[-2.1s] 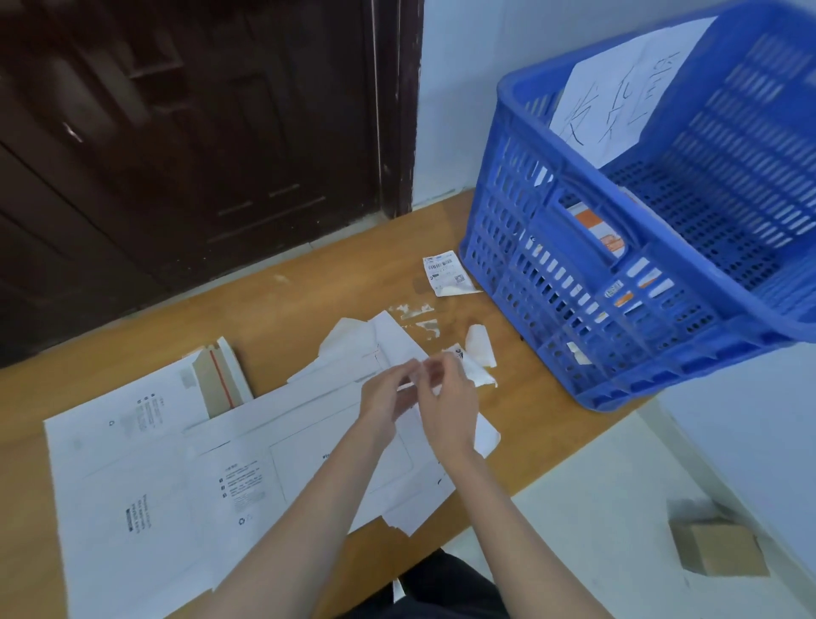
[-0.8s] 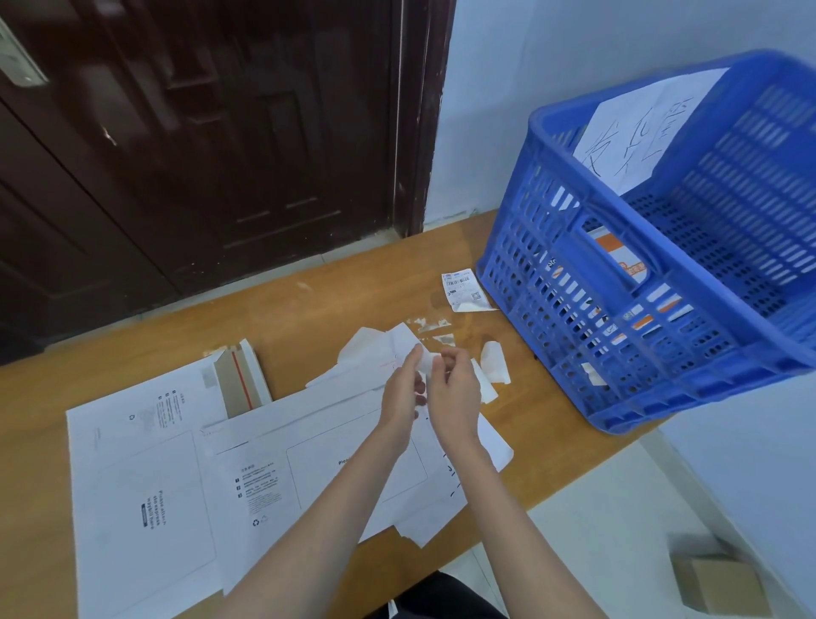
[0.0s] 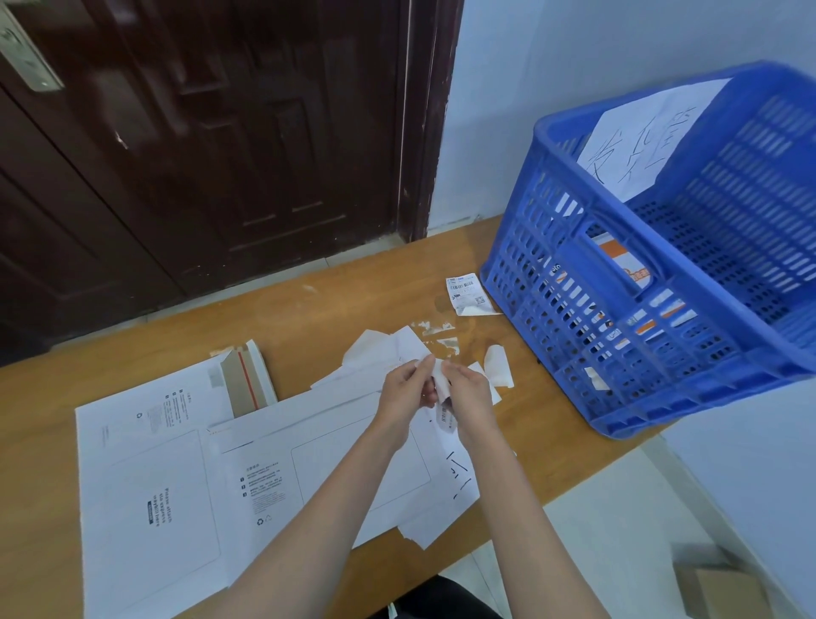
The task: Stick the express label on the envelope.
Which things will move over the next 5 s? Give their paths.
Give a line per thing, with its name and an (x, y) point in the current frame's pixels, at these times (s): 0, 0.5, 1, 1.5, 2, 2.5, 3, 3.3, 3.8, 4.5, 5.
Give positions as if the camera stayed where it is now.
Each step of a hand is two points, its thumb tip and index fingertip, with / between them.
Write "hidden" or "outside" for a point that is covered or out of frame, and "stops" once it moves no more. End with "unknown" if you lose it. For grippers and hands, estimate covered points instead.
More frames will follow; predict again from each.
printed express label: (442, 396) (428, 373) (433, 373) (432, 383) (431, 392) (425, 388) (419, 384) (429, 380) (415, 380) (412, 383) (402, 382)
left hand: (431, 359)/(432, 383) (419, 346)/(426, 377) (422, 361)/(431, 384) (426, 360)/(443, 388) (421, 355)/(432, 374) (420, 353)/(430, 377) (401, 352)/(422, 368) (422, 342)/(435, 361) (408, 351)/(414, 367) (405, 348)/(416, 365) (391, 356)/(402, 365)
right hand: (443, 366)/(429, 375) (431, 365)/(428, 384) (437, 360)/(423, 376) (440, 351)/(434, 375) (433, 357)/(428, 375) (435, 350)/(415, 374) (445, 354)/(428, 369) (435, 343)/(417, 363) (440, 349)/(426, 359) (425, 348)/(417, 362) (430, 357)/(421, 366)

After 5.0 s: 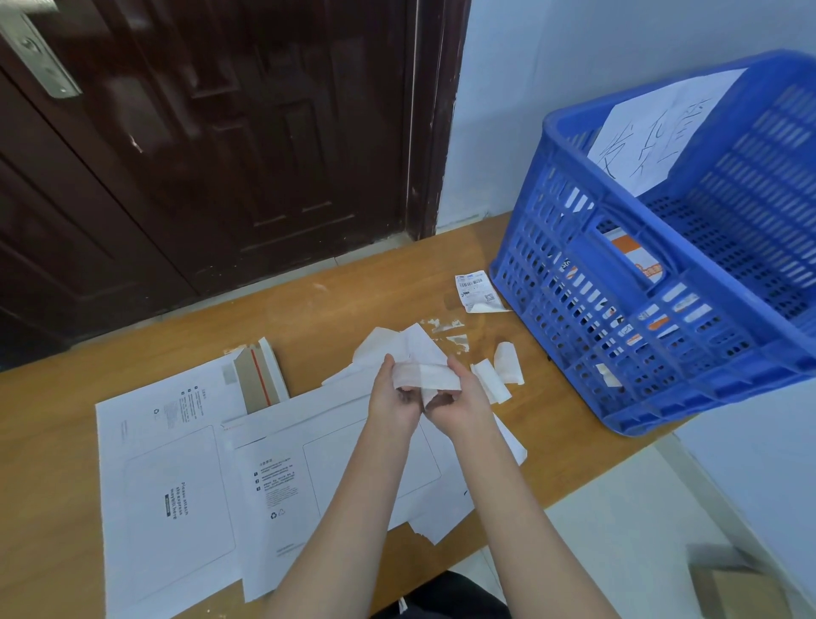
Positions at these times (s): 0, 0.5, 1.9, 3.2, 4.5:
printed express label: (412, 378) (428, 363) (387, 384) (479, 343) hidden
white label backing paper: (442, 378) (457, 359) (439, 384) (509, 374) (510, 364)
left hand: (402, 352)/(412, 361) (390, 328)/(412, 349) (361, 370)/(360, 386) (482, 355)/(471, 337) (509, 334)/(498, 328)
right hand: (440, 353)/(431, 363) (469, 337)/(455, 350) (448, 363)/(452, 373) (541, 344)/(528, 359) (522, 343)/(531, 385)

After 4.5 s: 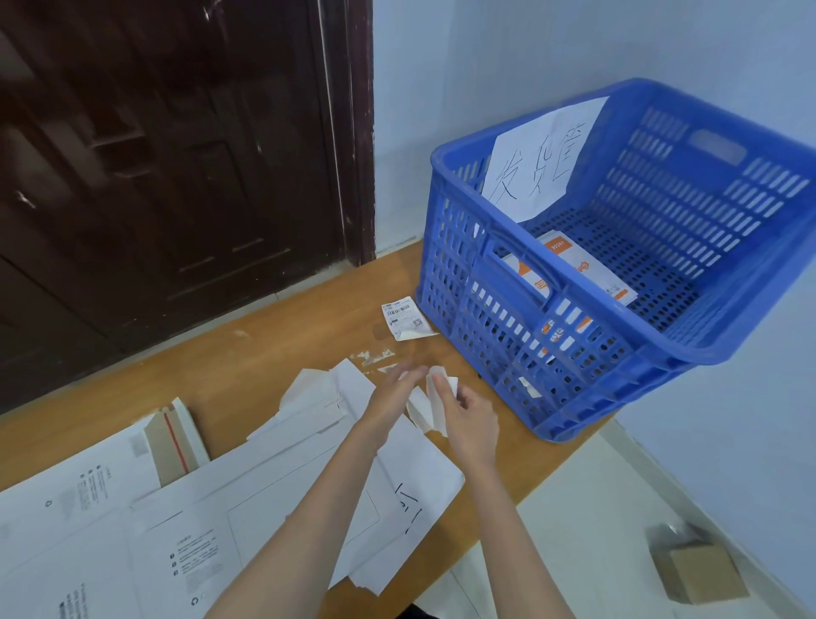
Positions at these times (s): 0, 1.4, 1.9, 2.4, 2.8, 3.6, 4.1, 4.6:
printed express label: hidden (213, 530) (266, 527) (284, 519) (289, 513) (290, 506) (291, 506) (282, 494)
white label backing paper: (439, 389) (399, 387) stops
left hand: (426, 362)/(419, 356) (180, 511)/(187, 511) (235, 506)/(233, 503) (263, 507)/(254, 506) (260, 499)/(256, 505) (253, 488)/(253, 496) (252, 487)/(251, 497) (258, 489)/(244, 504)
right hand: (436, 372)/(449, 412) (187, 588)/(171, 530) (269, 486)/(271, 494) (286, 486)/(302, 493) (295, 474)/(305, 491) (295, 467)/(307, 478) stops

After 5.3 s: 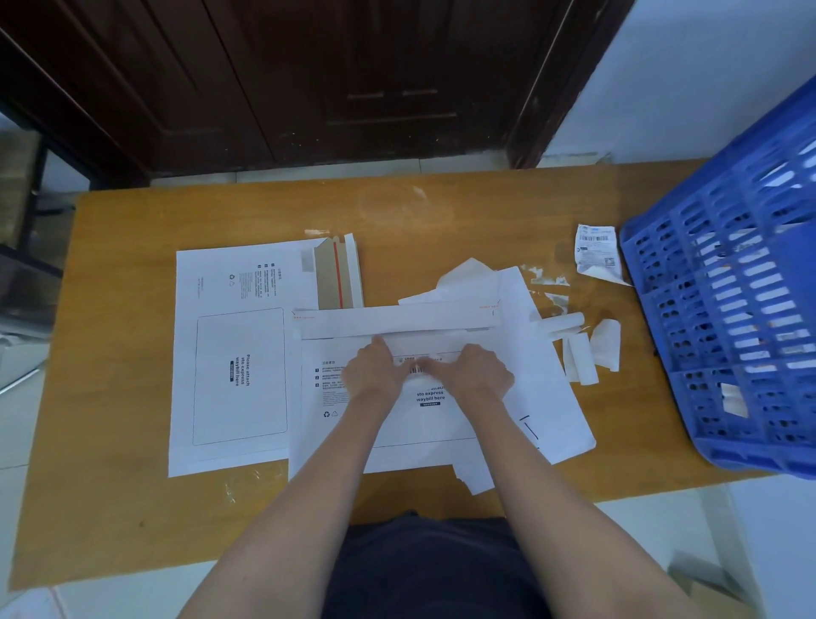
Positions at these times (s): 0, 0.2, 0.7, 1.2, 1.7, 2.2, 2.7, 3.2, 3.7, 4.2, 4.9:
printed express label: (417, 366) (422, 367) (421, 369) (422, 382) (424, 393) (425, 394) (425, 398) (426, 401) (426, 401) (436, 394) (407, 340)
sealed white and orange express envelope: (398, 387) (398, 387) (398, 387) (398, 387) (398, 387) (398, 387) (398, 387) (398, 387) (401, 392) (420, 377) (409, 367)
left hand: (414, 357)/(380, 355) (409, 360)/(379, 357) (407, 369)/(379, 361) (416, 391)/(383, 362) (424, 424)/(386, 369) (428, 437)/(383, 374) (426, 435)/(405, 355) (389, 392)/(365, 365) (327, 387)/(280, 381) (437, 333)/(433, 317) (492, 286)/(479, 277)
right hand: (421, 353)/(460, 372) (436, 346)/(462, 366) (443, 358)/(464, 370) (443, 382)/(463, 369) (442, 417)/(463, 378) (438, 434)/(461, 380) (447, 438)/(442, 352) (481, 387)/(505, 352) (482, 391)/(520, 364) (493, 354)/(484, 336) (486, 332)/(475, 338)

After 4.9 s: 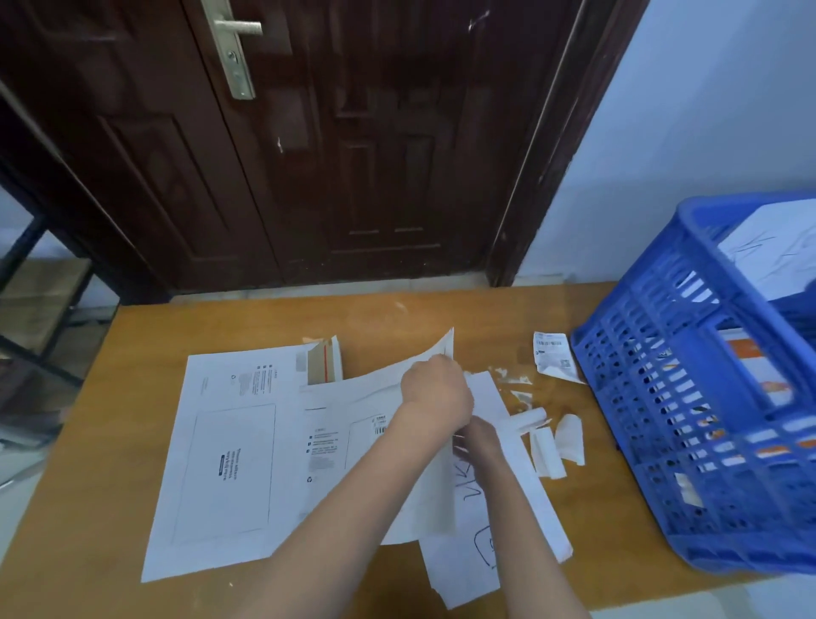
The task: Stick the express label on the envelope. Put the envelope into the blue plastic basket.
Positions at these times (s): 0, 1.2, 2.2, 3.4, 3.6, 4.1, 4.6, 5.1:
sealed white and orange express envelope: (383, 453) (398, 437) (454, 385) outside outside outside (801, 384) (751, 398)
left hand: (448, 377)/(440, 371) (332, 404)/(312, 412) (377, 334)/(374, 333) outside outside outside/(761, 311) (730, 361)/(698, 357) (701, 389)/(650, 387)
right hand: (454, 423)/(444, 428) (484, 412)/(505, 411) (568, 345)/(589, 342) outside outside outside outside (801, 389)/(806, 380)

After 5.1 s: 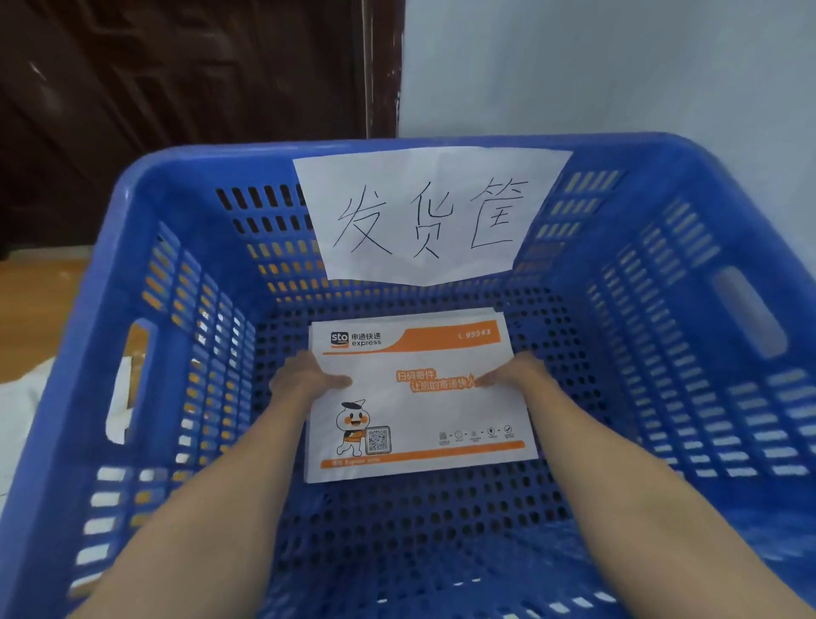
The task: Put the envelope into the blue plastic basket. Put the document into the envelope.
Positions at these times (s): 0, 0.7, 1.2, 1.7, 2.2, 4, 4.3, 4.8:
left hand: (357, 384)/(325, 378) (338, 363)/(301, 380) (337, 307)/(300, 319) outside/(35, 203) unknown
right hand: (473, 387)/(506, 373) (468, 380)/(510, 367) (461, 304)/(487, 315) (350, 127)/(363, 200) outside outside outside outside

